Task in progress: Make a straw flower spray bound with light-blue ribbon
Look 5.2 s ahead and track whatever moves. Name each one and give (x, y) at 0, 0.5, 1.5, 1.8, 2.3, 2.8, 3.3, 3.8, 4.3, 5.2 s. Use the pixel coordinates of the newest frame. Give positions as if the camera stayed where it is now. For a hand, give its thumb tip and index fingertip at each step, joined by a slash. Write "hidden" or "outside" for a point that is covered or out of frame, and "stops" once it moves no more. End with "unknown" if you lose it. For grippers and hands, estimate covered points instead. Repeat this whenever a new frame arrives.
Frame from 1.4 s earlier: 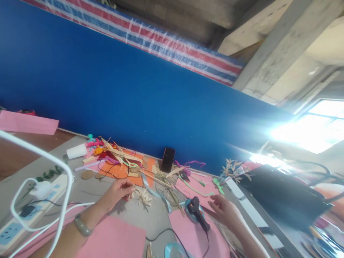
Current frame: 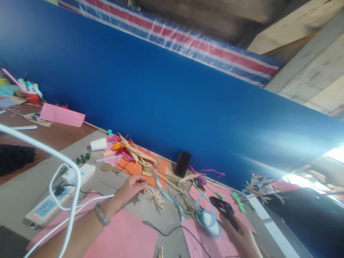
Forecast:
black hot glue gun: (229, 221) (240, 217) (168, 179) (163, 177) (161, 179) stops
small straw sprig: (145, 189) (146, 190) (144, 179) (141, 175) (142, 175) (144, 176) stops
left hand: (149, 183)/(148, 185) (150, 184)/(148, 186) (145, 179)/(147, 177) (144, 177)/(144, 169) (144, 176)/(142, 174) (145, 177)/(142, 177) stops

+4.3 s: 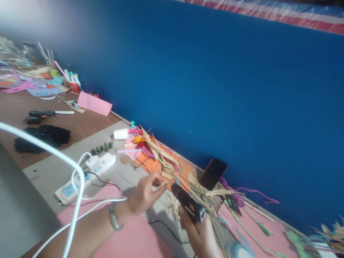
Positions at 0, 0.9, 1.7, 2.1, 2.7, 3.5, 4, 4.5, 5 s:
black hot glue gun: (189, 203) (189, 204) (189, 205) (188, 205) (189, 206) (194, 206) (193, 205) (260, 229) (270, 252)
small straw sprig: (164, 183) (165, 183) (165, 183) (166, 184) (165, 183) (167, 189) (168, 189) (164, 187) (162, 182)
left hand: (166, 185)/(159, 186) (165, 185)/(160, 185) (164, 185)/(162, 184) (165, 185)/(163, 184) (164, 185)/(163, 183) (171, 193)/(161, 185) (171, 194)/(160, 185) (167, 184)/(158, 180) (166, 186)/(157, 182)
right hand: (181, 205)/(183, 220) (181, 205)/(182, 215) (180, 207)/(180, 211) (180, 207)/(180, 214) (180, 208)/(182, 219) (187, 207)/(185, 227) (186, 206)/(183, 225) (241, 225)/(221, 221) (264, 255)/(265, 250)

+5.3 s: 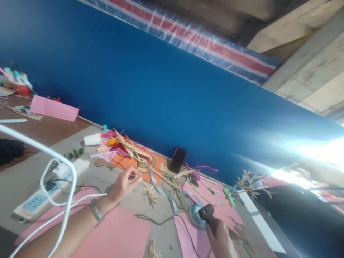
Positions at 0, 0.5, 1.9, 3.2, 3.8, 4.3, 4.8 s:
light-blue ribbon: (160, 191) (160, 191) (160, 191) (156, 174) (160, 173) (152, 175) (156, 177)
small straw sprig: (138, 176) (139, 178) (146, 185) (144, 172) (145, 173) (145, 173) (145, 177)
left hand: (140, 177)/(135, 177) (140, 180)/(140, 178) (145, 182)/(146, 184) (143, 174)/(142, 176) (143, 175)/(142, 177) stops
right hand: (209, 222)/(211, 221) (202, 217)/(208, 211) (148, 185)/(148, 187) (154, 175)/(156, 178) (158, 172)/(159, 178) (150, 175)/(152, 185) (156, 174)/(156, 183)

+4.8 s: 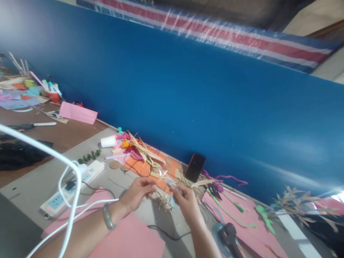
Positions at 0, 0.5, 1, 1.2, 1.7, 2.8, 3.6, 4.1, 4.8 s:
light-blue ribbon: (171, 187) (166, 188) (163, 190) (163, 189) (163, 189) (164, 187) (164, 187) (163, 187) (165, 188)
left hand: (158, 186)/(155, 187) (158, 189)/(155, 190) (157, 190)/(153, 183) (157, 190)/(156, 182) (159, 190)/(160, 186) (158, 190)/(160, 183) (159, 192)/(163, 185) (159, 192)/(163, 189) (159, 190)/(162, 189)
right hand: (171, 184)/(171, 194) (165, 189)/(165, 196) (163, 192)/(159, 190) (163, 191)/(161, 192) (165, 191)/(164, 193) (166, 188)/(168, 196) (166, 188)/(167, 195) (166, 188)/(167, 195) (164, 189)/(164, 189)

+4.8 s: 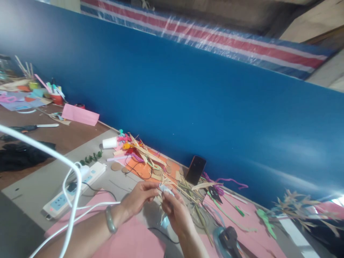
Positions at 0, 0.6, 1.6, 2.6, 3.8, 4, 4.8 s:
black hot glue gun: (230, 240) (230, 240) (245, 240) (259, 215) (298, 234) (273, 227) (174, 202)
light-blue ribbon: (166, 190) (169, 198) (166, 192) (167, 198) (164, 190) (163, 190) (160, 187)
left hand: (161, 192)/(163, 191) (159, 188)/(159, 185) (158, 188)/(159, 188) (157, 187)/(159, 185) (156, 187)/(157, 184) (156, 187)/(158, 184) (158, 189)/(159, 188)
right hand: (165, 191)/(165, 192) (188, 179)/(190, 173) (248, 249)/(246, 246) (240, 211)/(239, 217) (266, 218)/(275, 227) unknown

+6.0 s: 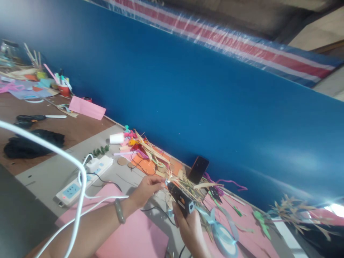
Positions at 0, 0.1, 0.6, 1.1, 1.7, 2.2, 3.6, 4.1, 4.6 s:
black hot glue gun: (181, 199) (180, 199) (182, 204) (223, 224) (234, 242) stops
light-blue ribbon: (167, 183) (167, 183) (168, 183) (171, 187) (174, 193) (169, 189) (170, 211) stops
right hand: (174, 200)/(176, 214) (174, 201)/(175, 214) (176, 205)/(176, 216) (215, 231)/(224, 222) (190, 214)/(190, 202) (171, 188)/(168, 186) (168, 183)/(170, 190) (170, 185)/(170, 192) (167, 188)/(167, 194)

